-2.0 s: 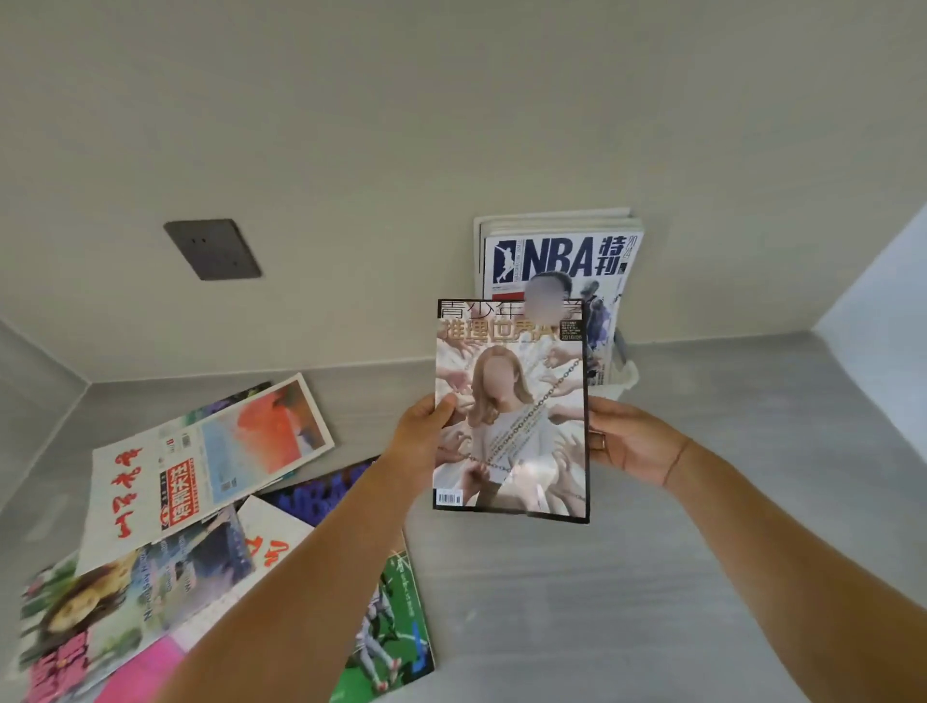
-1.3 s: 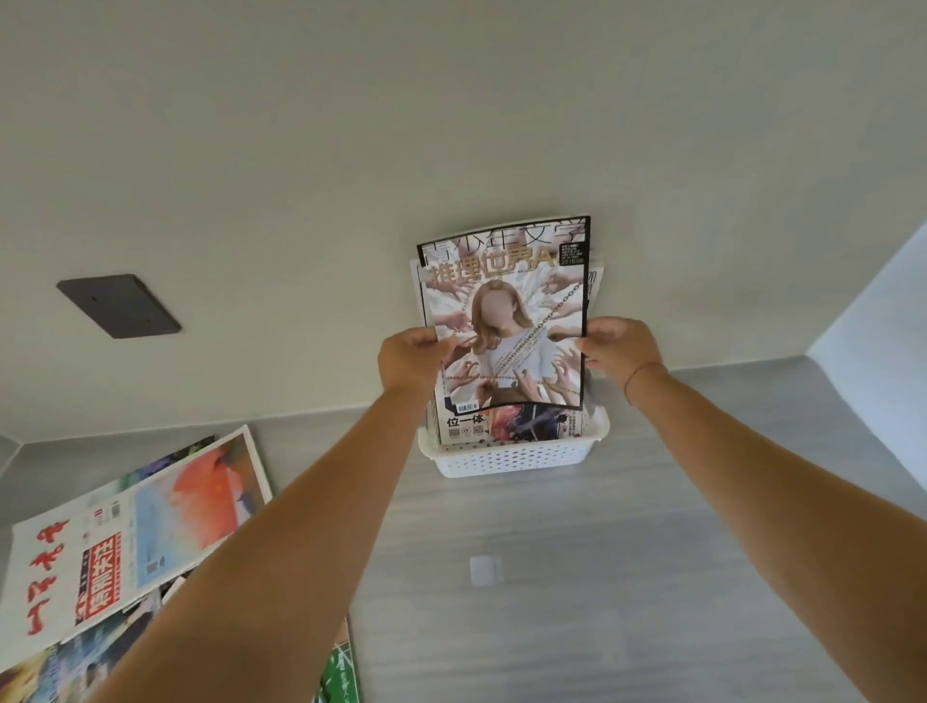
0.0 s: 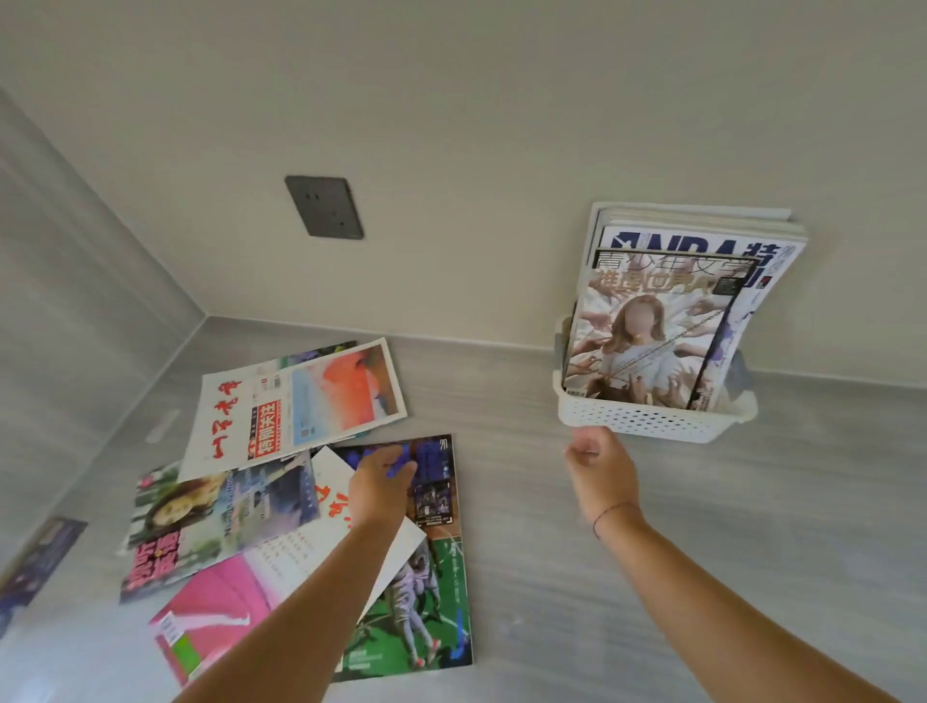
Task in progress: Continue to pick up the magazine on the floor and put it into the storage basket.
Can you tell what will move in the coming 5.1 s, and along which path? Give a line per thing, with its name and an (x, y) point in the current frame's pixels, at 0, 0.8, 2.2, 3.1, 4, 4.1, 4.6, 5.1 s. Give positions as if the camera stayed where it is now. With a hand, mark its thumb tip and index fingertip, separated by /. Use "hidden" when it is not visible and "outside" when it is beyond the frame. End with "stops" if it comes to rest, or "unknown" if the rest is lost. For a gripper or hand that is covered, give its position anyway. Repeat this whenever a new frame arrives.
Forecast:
pink and white magazine: (275, 568) (194, 647) (579, 423) (670, 322) stops
NBA magazine with green court cover: (413, 573) (413, 573) (413, 573) (413, 573) (413, 573) (413, 573) (397, 554) (428, 506)
left hand: (411, 464)/(400, 452) (242, 584)/(179, 591) (489, 427)/(497, 428) (576, 331)/(570, 324) (360, 518)/(349, 506) (332, 553)/(317, 539) (315, 551)/(324, 559) (347, 517)/(357, 510)
right hand: (569, 449)/(570, 437) (388, 572)/(385, 570) (656, 434)/(651, 416) (738, 346)/(732, 338) (510, 491)/(521, 482) (479, 523)/(488, 518) (458, 543)/(448, 543) (482, 533)/(488, 528)

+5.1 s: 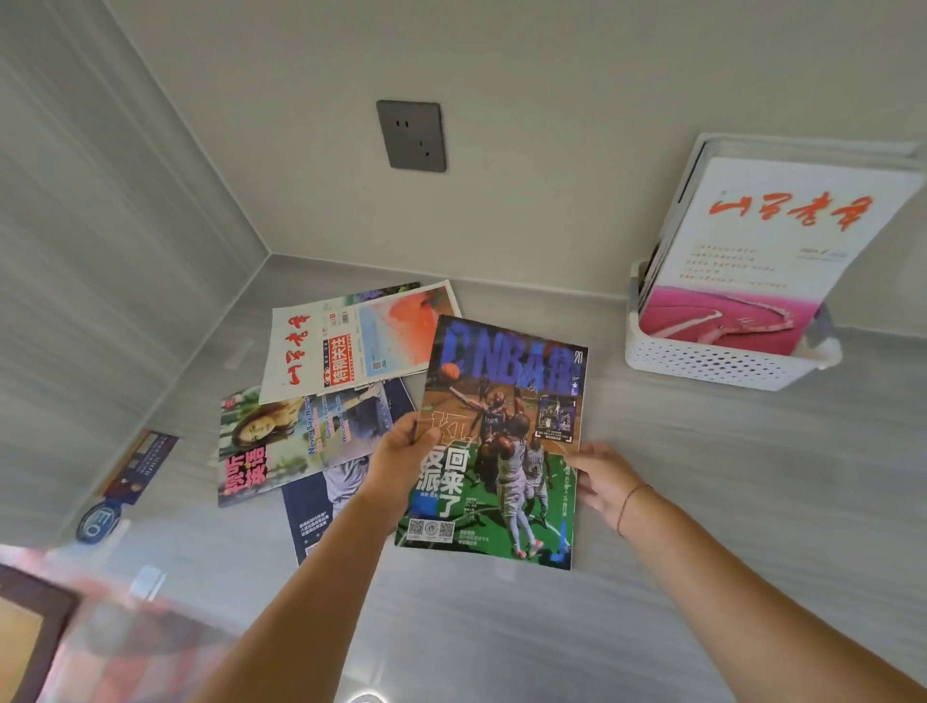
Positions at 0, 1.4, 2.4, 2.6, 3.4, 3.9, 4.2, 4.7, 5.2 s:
NBA magazine with green court cover: (495, 439) (714, 253) (714, 298) stops
magazine with seated woman and pink title: (307, 439) (307, 439) (307, 439) (307, 439) (316, 434) (305, 427) (303, 423) (283, 421) (408, 401)
left hand: (436, 435)/(445, 430) (675, 248)/(677, 244) (572, 328)/(572, 332) (455, 396)/(455, 400) (279, 471)/(282, 480) (272, 440)/(271, 450) (277, 433)/(267, 430) (213, 418)/(225, 399) (321, 386)/(342, 381)
right hand: (559, 460)/(566, 455) (841, 265)/(848, 258) (782, 319)/(790, 306) (612, 392)/(617, 384) (384, 434)/(395, 425) (378, 437)/(379, 428) (386, 433)/(390, 425) (367, 403)/(370, 398) (431, 400)/(422, 398)

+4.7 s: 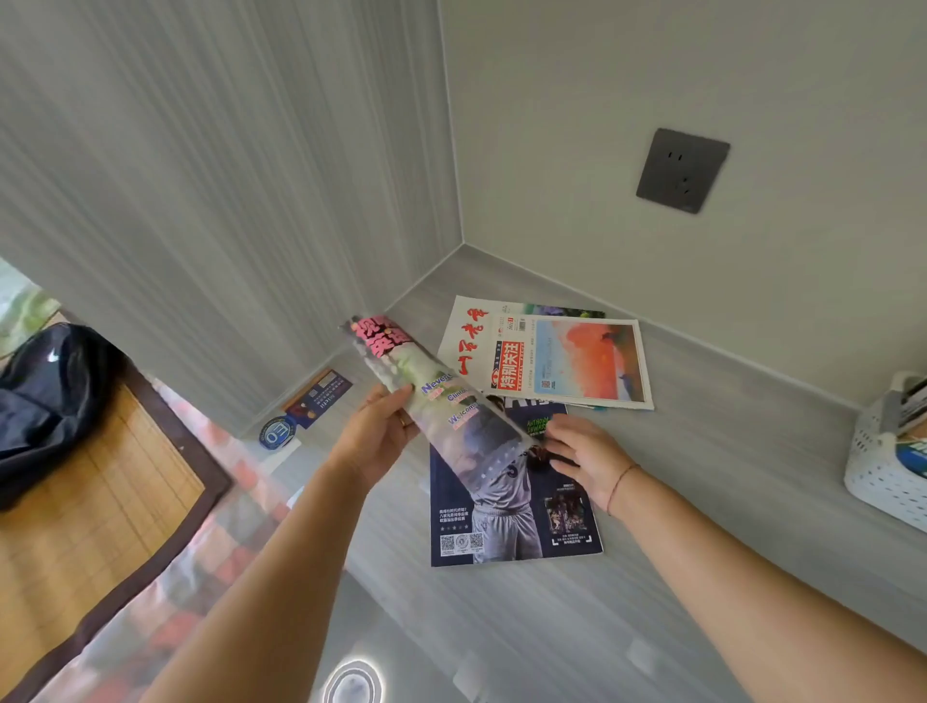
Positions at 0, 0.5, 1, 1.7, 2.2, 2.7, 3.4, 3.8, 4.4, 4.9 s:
magazine with seated woman and pink title: (439, 403) (561, 429) (868, 403) outside outside outside stops
dark blue NBA Wolves magazine: (507, 493) (507, 493) (507, 493) (507, 493) (507, 493) (507, 493) (508, 474) (507, 468) (496, 480) (596, 429)
left hand: (414, 387)/(426, 373) (528, 395)/(542, 396) (831, 392)/(838, 398) outside outside (717, 416)/(700, 408) (457, 461)/(434, 460) (461, 465)/(452, 458) (442, 494)/(446, 478) (534, 437)/(543, 426)
right hand: (545, 422)/(543, 417) (622, 447)/(608, 439) outside outside outside outside (584, 485)/(587, 483) (586, 486)/(579, 480) (558, 477)/(562, 468) (681, 466)/(672, 448)

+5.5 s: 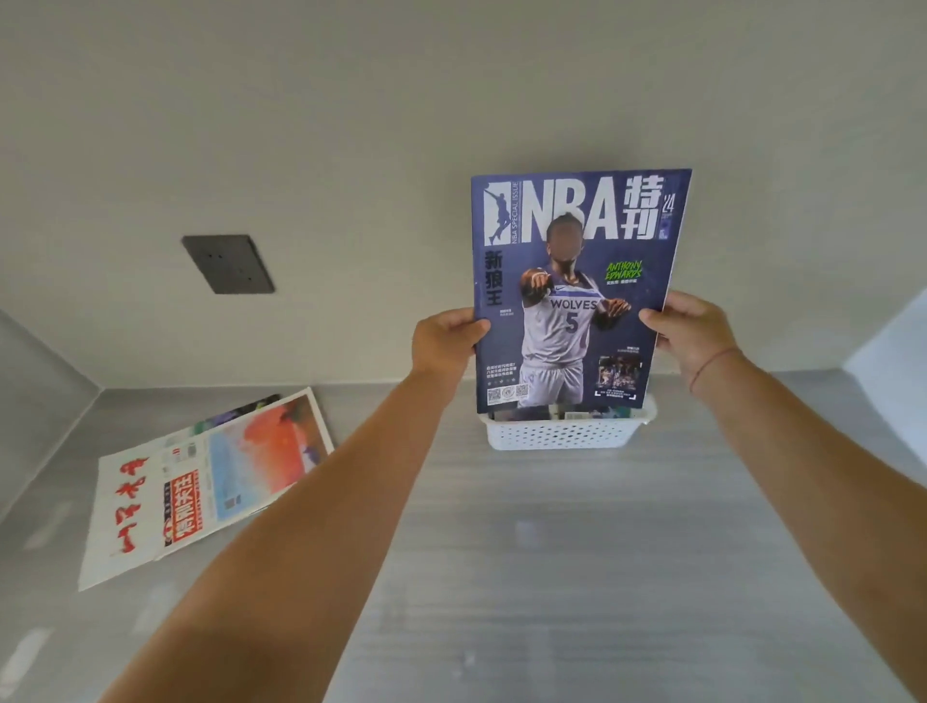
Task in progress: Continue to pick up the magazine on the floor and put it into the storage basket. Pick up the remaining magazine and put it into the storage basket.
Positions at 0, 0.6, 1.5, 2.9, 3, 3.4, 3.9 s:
dark blue NBA Wolves magazine: (569, 297) (563, 350) (585, 349) stops
Special Focus magazine with red and blue cover: (246, 467) (246, 467) (246, 467) (308, 476) (314, 475) (418, 446) (548, 333)
left hand: (483, 329)/(485, 314) (502, 372)/(495, 368) (365, 436)/(364, 437) (250, 512)/(240, 489) (259, 502)/(255, 478) (343, 482)/(358, 453) (485, 365)/(492, 355)
right hand: (638, 317)/(636, 300) (631, 362)/(626, 352) (572, 397)/(565, 384) (336, 494)/(338, 499) (359, 467)/(367, 469) (415, 445)/(401, 442) (598, 354)/(588, 341)

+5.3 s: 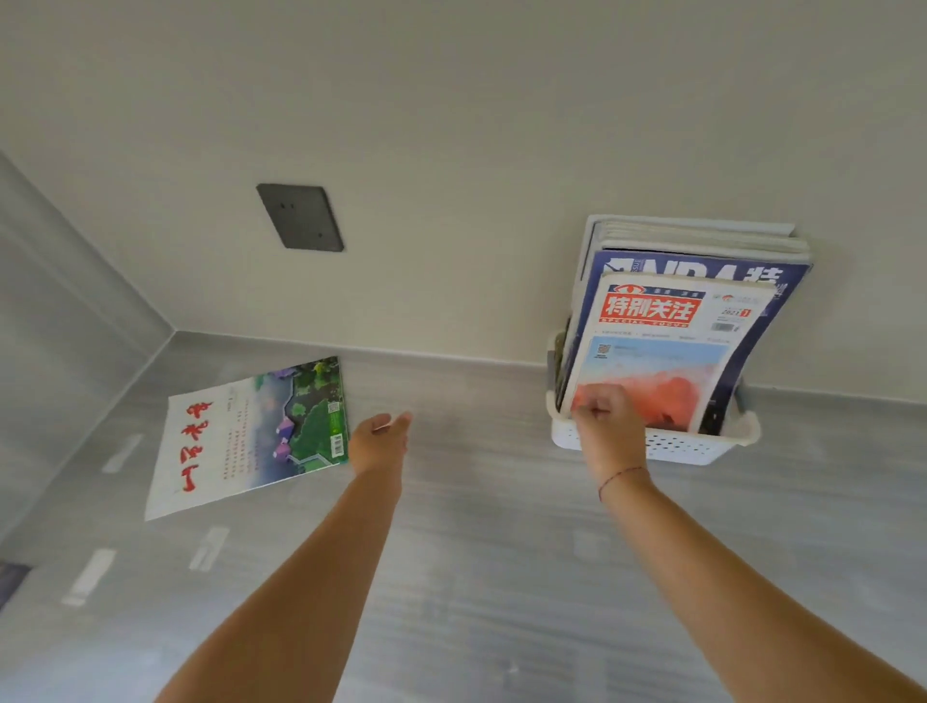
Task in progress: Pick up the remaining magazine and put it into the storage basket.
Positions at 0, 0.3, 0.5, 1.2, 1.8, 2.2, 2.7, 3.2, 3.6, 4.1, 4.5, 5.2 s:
white magazine with green landscape cover: (253, 432) (253, 432) (238, 430) (230, 394) (252, 408) (306, 452) (481, 344) (683, 295) (659, 349) (648, 348) (650, 350) (658, 381)
white perforated storage basket: (656, 444) (656, 444) (656, 444) (656, 444) (656, 444) (656, 444) (656, 444) (656, 444) (656, 444) (656, 444) (618, 452) (621, 485)
left hand: (408, 412)/(394, 417) (247, 464)/(242, 474) (210, 476)/(221, 480) (221, 432)/(230, 436) (255, 440)/(248, 426) (254, 502)/(269, 473) (390, 381)/(409, 366) (573, 327)/(586, 314) (574, 373)/(573, 365) (600, 362)/(573, 345) (618, 370)/(601, 332) (622, 408)/(605, 364)
right hand: (581, 410)/(575, 399) (390, 443)/(403, 444) (335, 437)/(350, 424) (317, 434)/(332, 423) (333, 414)/(341, 416) (359, 436)/(350, 430) (547, 371)/(538, 349) (767, 324)/(764, 302) (731, 378)/(724, 366) (709, 363)/(719, 355) (697, 357)/(700, 338) (699, 407)/(716, 378)

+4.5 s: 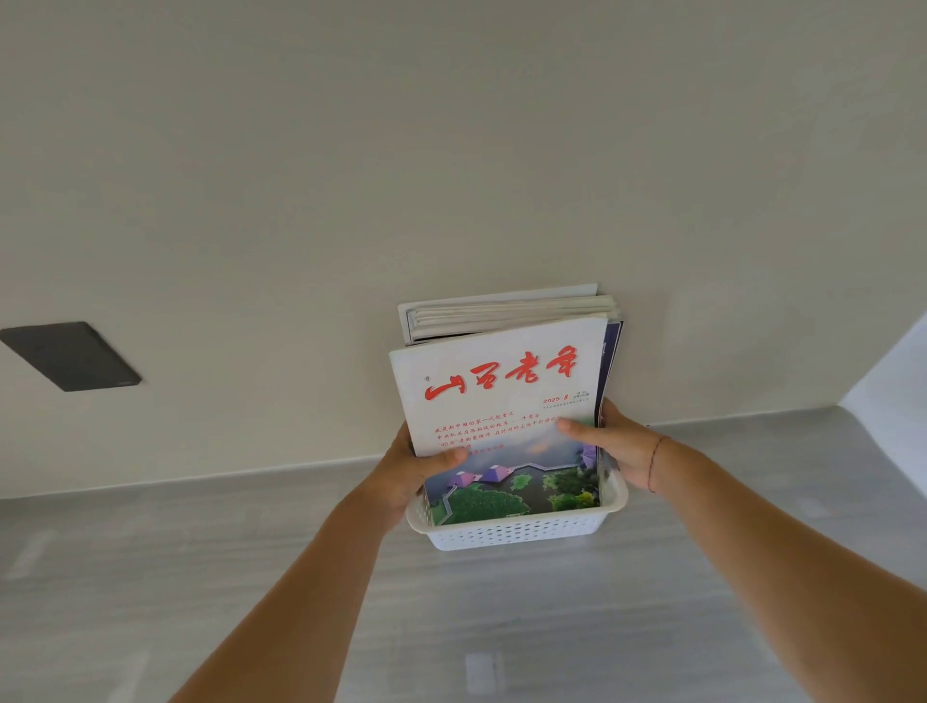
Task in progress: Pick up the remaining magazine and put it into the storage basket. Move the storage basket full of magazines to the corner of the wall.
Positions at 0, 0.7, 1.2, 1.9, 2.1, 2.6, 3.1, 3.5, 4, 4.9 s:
white magazine with green landscape cover: (507, 425) (517, 460) (633, 579) outside outside outside outside outside outside outside
white perforated storage basket: (517, 529) (521, 572) (595, 695) outside outside outside outside outside outside outside
left hand: (473, 457)/(457, 414) (484, 501)/(466, 449) (574, 602)/(564, 525) outside outside outside outside outside outside outside
right hand: (552, 424)/(558, 398) (561, 482)/(577, 441) (698, 636)/(718, 581) outside outside outside outside outside outside outside

